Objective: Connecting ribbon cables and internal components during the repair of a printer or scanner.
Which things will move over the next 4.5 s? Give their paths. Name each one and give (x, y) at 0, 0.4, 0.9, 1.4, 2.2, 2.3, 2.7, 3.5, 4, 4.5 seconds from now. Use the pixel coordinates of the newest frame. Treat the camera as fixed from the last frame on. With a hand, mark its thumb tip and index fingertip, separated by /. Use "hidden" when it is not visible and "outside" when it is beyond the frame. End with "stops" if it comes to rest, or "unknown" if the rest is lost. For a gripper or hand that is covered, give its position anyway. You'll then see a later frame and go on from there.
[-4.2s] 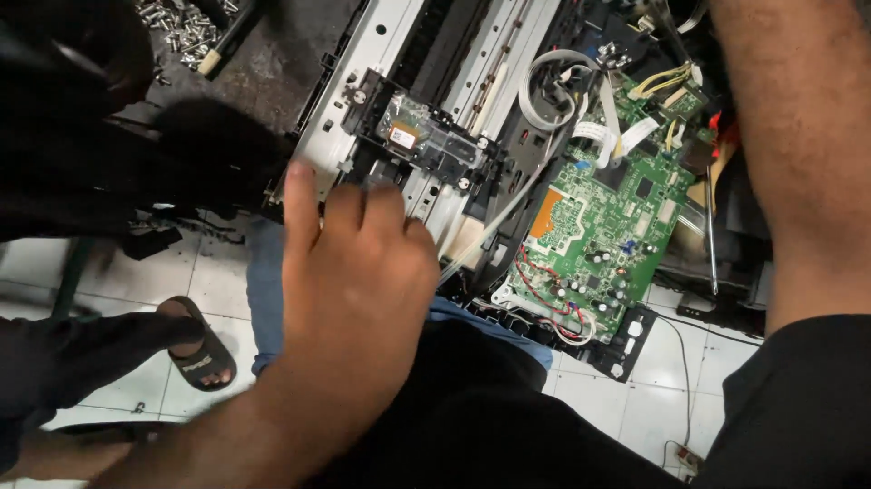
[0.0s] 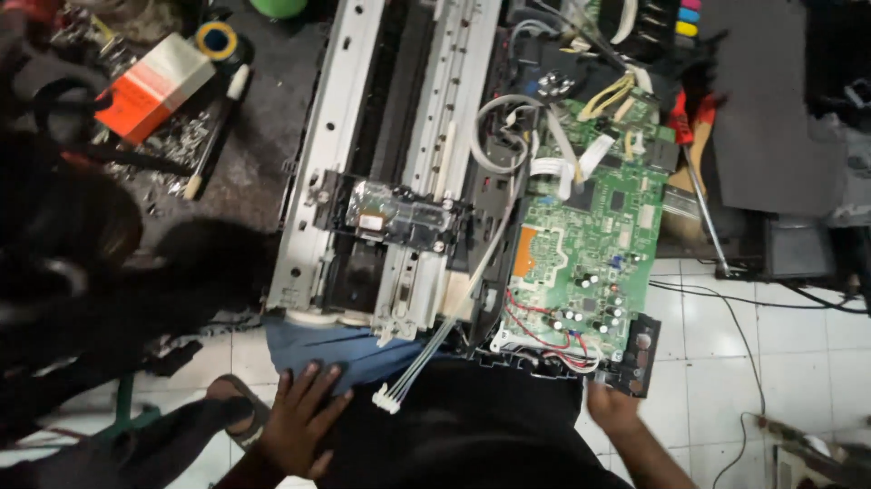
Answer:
grey ink tube bundle with white connector: (483, 265) (483, 265) (483, 265) (483, 265) (493, 274) (494, 271) (484, 271) (488, 259) (487, 267) (489, 282)
left hand: (329, 460)/(350, 394) (327, 417)/(342, 395) (330, 408)/(343, 390) (335, 434)/(348, 379) (382, 402)/(374, 400) (403, 425)/(401, 390) (401, 413)/(402, 416) (435, 243)/(451, 247) (427, 227)/(413, 205) (432, 247)/(418, 231)
right hand: (594, 370)/(612, 353) (575, 358)/(555, 348) (597, 359)/(575, 344) (589, 357)/(571, 338) (582, 398)/(581, 370) (582, 393)/(583, 366) (581, 357)/(580, 346) (512, 317)/(524, 253) (488, 213)/(456, 190) (470, 225)/(443, 209)

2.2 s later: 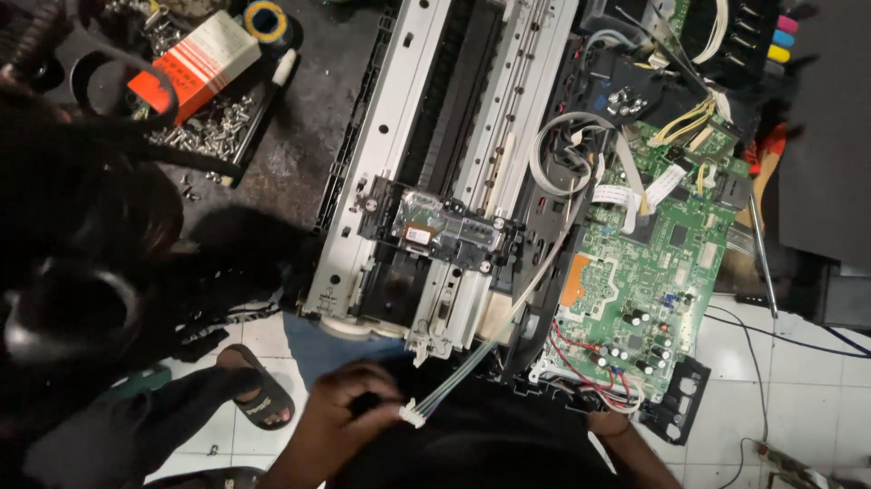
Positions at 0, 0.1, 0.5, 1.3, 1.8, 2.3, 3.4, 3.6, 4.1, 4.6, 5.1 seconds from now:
grey ink tube bundle with white connector: (531, 288) (532, 285) (526, 289) (538, 281) (529, 284) (529, 299) (526, 311) stops
left hand: (404, 406)/(395, 403) (424, 433)/(424, 396) (428, 427)/(427, 429) (509, 285)/(521, 285) (482, 247)/(470, 223) (481, 265)/(469, 248) (482, 259)/(476, 269) (484, 261)/(475, 264) (450, 271)/(474, 278) (476, 276)/(478, 261) (490, 290)/(479, 263)
right hand: (593, 407)/(595, 380) (593, 402)/(597, 376) (600, 370)/(601, 359) (574, 363)/(603, 302) (552, 240)/(522, 213) (527, 249)/(503, 231) (524, 245)/(507, 237) (525, 245)/(505, 238) (528, 245)/(507, 240) (524, 247)/(508, 243) (527, 260)/(505, 248)

